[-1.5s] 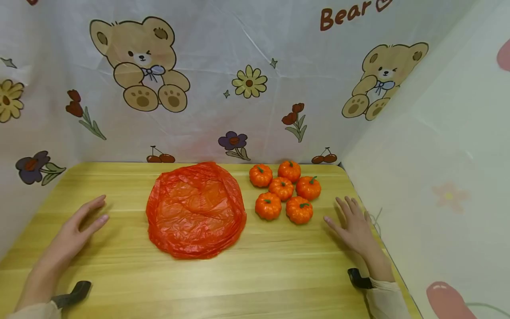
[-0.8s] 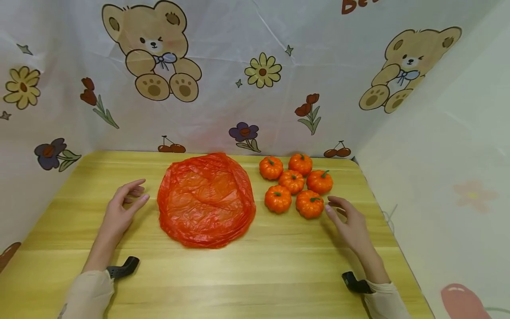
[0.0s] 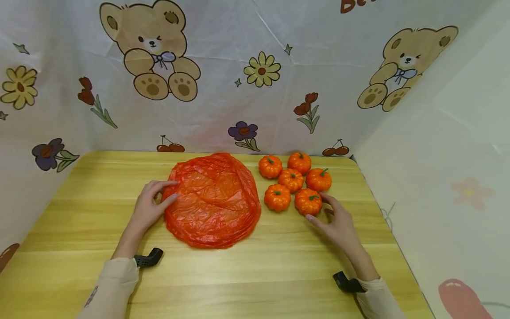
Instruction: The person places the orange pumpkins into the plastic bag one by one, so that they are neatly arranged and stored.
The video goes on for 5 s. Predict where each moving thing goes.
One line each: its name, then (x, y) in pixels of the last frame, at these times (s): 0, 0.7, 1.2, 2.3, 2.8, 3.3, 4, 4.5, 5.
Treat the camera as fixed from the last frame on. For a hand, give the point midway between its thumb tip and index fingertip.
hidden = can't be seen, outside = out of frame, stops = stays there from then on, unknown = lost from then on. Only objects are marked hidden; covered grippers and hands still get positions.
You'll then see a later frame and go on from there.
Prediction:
small orange pumpkin: (308, 202) (308, 201) (315, 194) (284, 178) (255, 170) (229, 167) (199, 169) (193, 179) (187, 190)
right hand: (317, 205) (315, 203) (321, 196) (289, 177) (259, 171) (233, 168) (204, 169) (197, 180) (190, 189)

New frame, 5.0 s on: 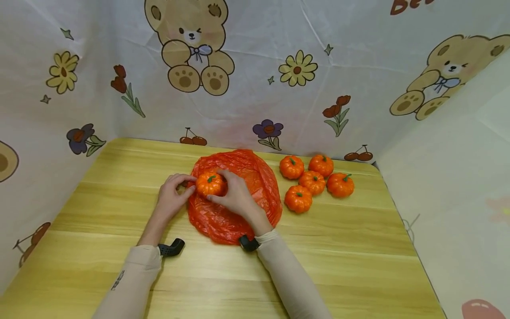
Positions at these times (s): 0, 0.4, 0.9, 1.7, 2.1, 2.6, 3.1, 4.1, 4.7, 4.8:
right hand: (214, 184) (213, 186) (214, 181) (231, 178) (265, 173) (309, 174) (313, 177) (302, 195) (298, 201) (299, 200)

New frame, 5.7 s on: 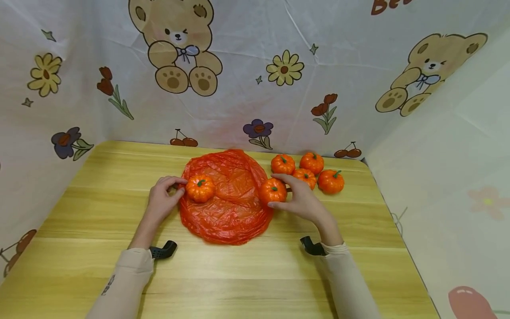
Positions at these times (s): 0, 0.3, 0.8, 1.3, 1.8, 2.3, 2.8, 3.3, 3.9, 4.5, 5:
small orange pumpkin: (273, 192) (265, 193) (236, 197) (223, 200) (214, 208) (211, 212) stops
right hand: (274, 190) (265, 191) (236, 195) (222, 199) (214, 207) (211, 211) (213, 208) (217, 198) (237, 185) (271, 172) (295, 166)

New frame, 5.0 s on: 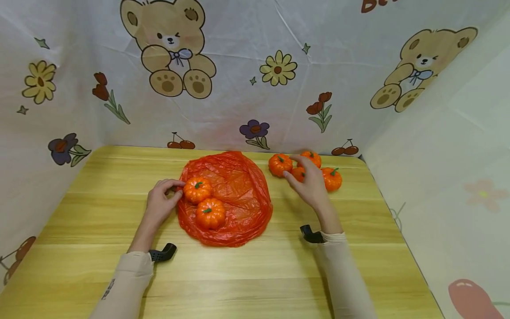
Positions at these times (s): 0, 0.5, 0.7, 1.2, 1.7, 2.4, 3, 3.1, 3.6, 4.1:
orange pumpkin with long green stem: (331, 179) (331, 179) (331, 179) (331, 179) (328, 178) (333, 169) (311, 164) (307, 164) (277, 176) (253, 198)
right hand: (291, 165) (330, 159) (335, 160) (335, 167) (331, 174) (335, 166) (312, 162) (307, 162) (275, 176) (252, 199)

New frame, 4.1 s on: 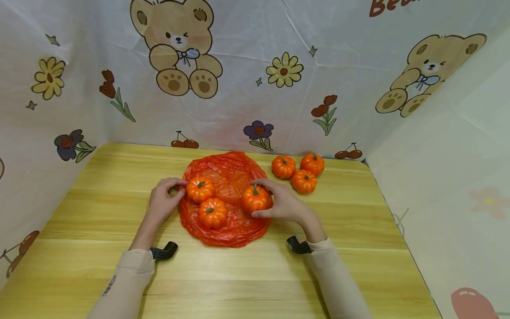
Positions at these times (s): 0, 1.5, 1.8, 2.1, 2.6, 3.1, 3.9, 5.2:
orange pumpkin with long green stem: (256, 199) (241, 214) stops
small orange pumpkin: (304, 182) (304, 182) (304, 182) (304, 182) (304, 182) (304, 182) (301, 183) (292, 175)
right hand: (254, 200) (240, 213) (247, 204) (269, 184) (288, 175) (314, 169) (307, 180) (295, 174)

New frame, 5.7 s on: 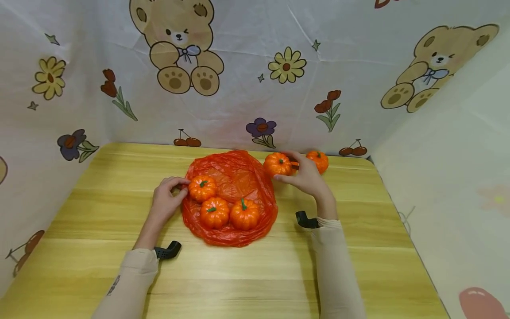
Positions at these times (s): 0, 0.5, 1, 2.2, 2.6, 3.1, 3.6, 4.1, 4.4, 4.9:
small orange pumpkin: (277, 165) (260, 156) (244, 152) (221, 169) stops
right hand: (281, 165) (262, 155) (246, 151) (223, 167) (223, 169) (236, 156) (260, 150) (310, 145) (324, 146) (319, 152)

